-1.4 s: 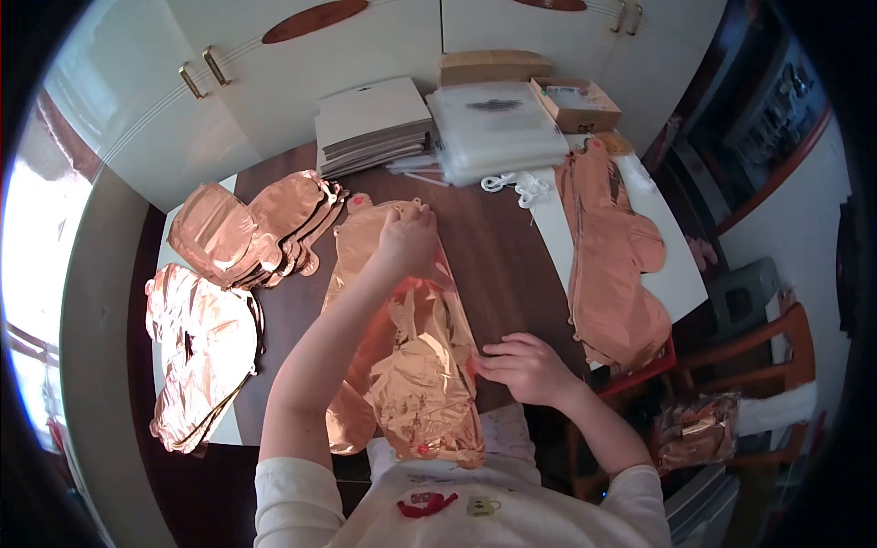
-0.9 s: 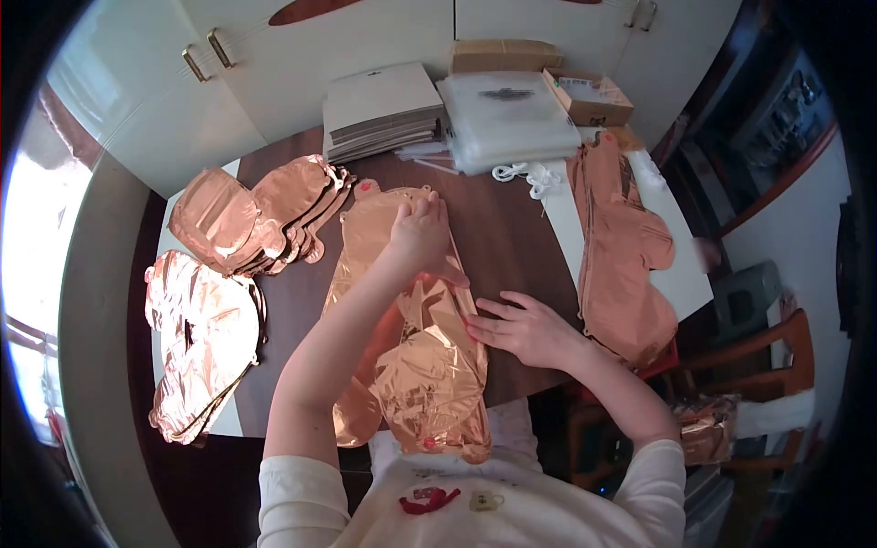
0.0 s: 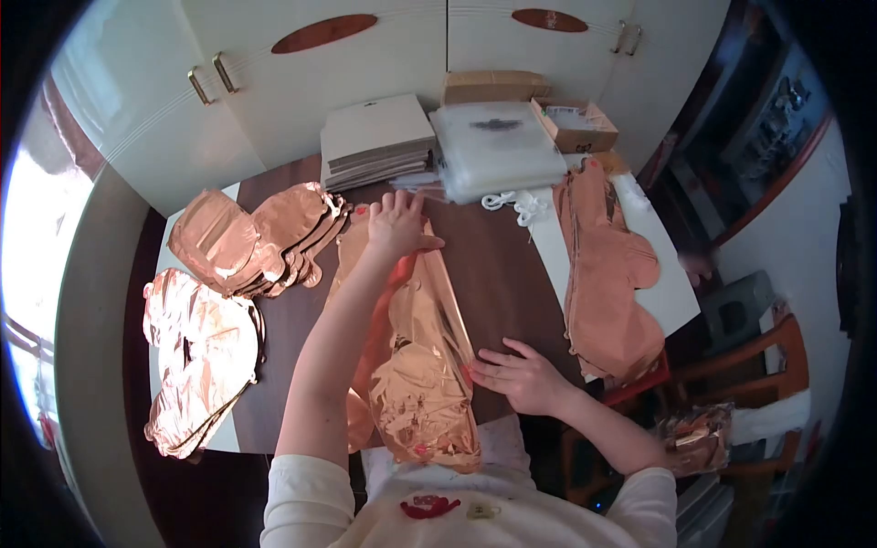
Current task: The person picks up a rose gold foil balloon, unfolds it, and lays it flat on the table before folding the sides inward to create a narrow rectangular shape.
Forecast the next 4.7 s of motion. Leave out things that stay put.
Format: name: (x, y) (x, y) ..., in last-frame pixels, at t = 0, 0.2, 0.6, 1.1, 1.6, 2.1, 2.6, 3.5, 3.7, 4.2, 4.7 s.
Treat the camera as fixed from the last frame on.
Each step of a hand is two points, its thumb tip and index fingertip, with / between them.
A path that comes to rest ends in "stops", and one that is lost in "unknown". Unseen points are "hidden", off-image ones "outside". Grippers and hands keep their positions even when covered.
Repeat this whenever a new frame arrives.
rose gold foil balloon: (415, 340) (414, 334) (409, 350) (403, 348) (411, 341) (415, 336) (421, 336) (405, 338) (395, 344) (405, 348) (414, 347)
left hand: (440, 248)/(418, 192) (436, 233)/(414, 176) (411, 255)/(399, 219) (369, 404)/(353, 345) (397, 388)/(378, 331) (404, 377)/(385, 323) (406, 375)/(391, 321) (340, 461)/(321, 466) (330, 458)/(343, 456) (418, 442)/(409, 436) (456, 437)/(448, 426)
right hand: (500, 384)/(473, 375) (498, 384)/(473, 374) (509, 389)/(485, 381) (453, 334)/(457, 289) (449, 340)/(456, 287) (459, 343)/(466, 291) (437, 336)/(448, 283) (425, 360)/(434, 300) unknown

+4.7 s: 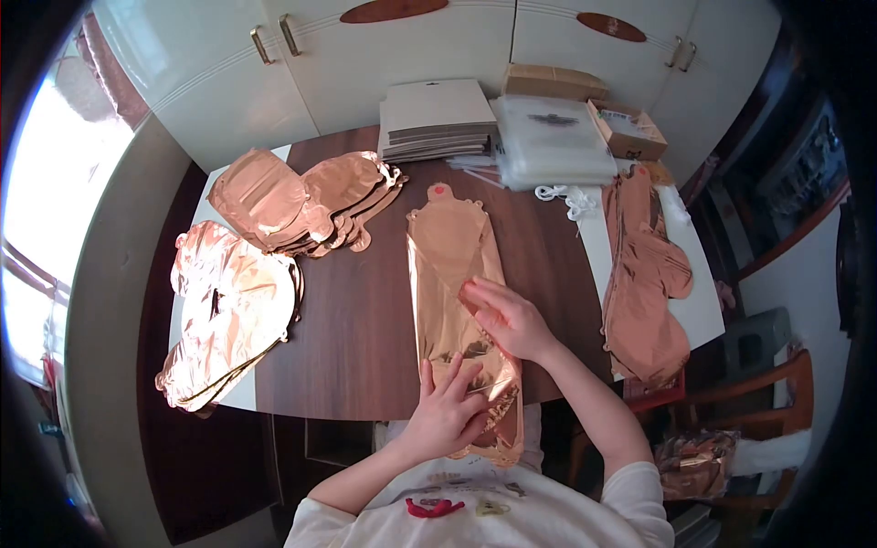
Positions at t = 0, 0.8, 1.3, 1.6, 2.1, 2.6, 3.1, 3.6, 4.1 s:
left hand: (486, 418)/(480, 406) (438, 317)/(427, 259) (433, 311)/(414, 243) (423, 311)/(405, 232) (432, 373)/(436, 285) (442, 368)/(434, 288) unknown
right hand: (479, 314)/(470, 287) (470, 337)/(463, 323) (469, 339)/(461, 323) (468, 336)/(461, 322) (469, 334)/(462, 322) stops

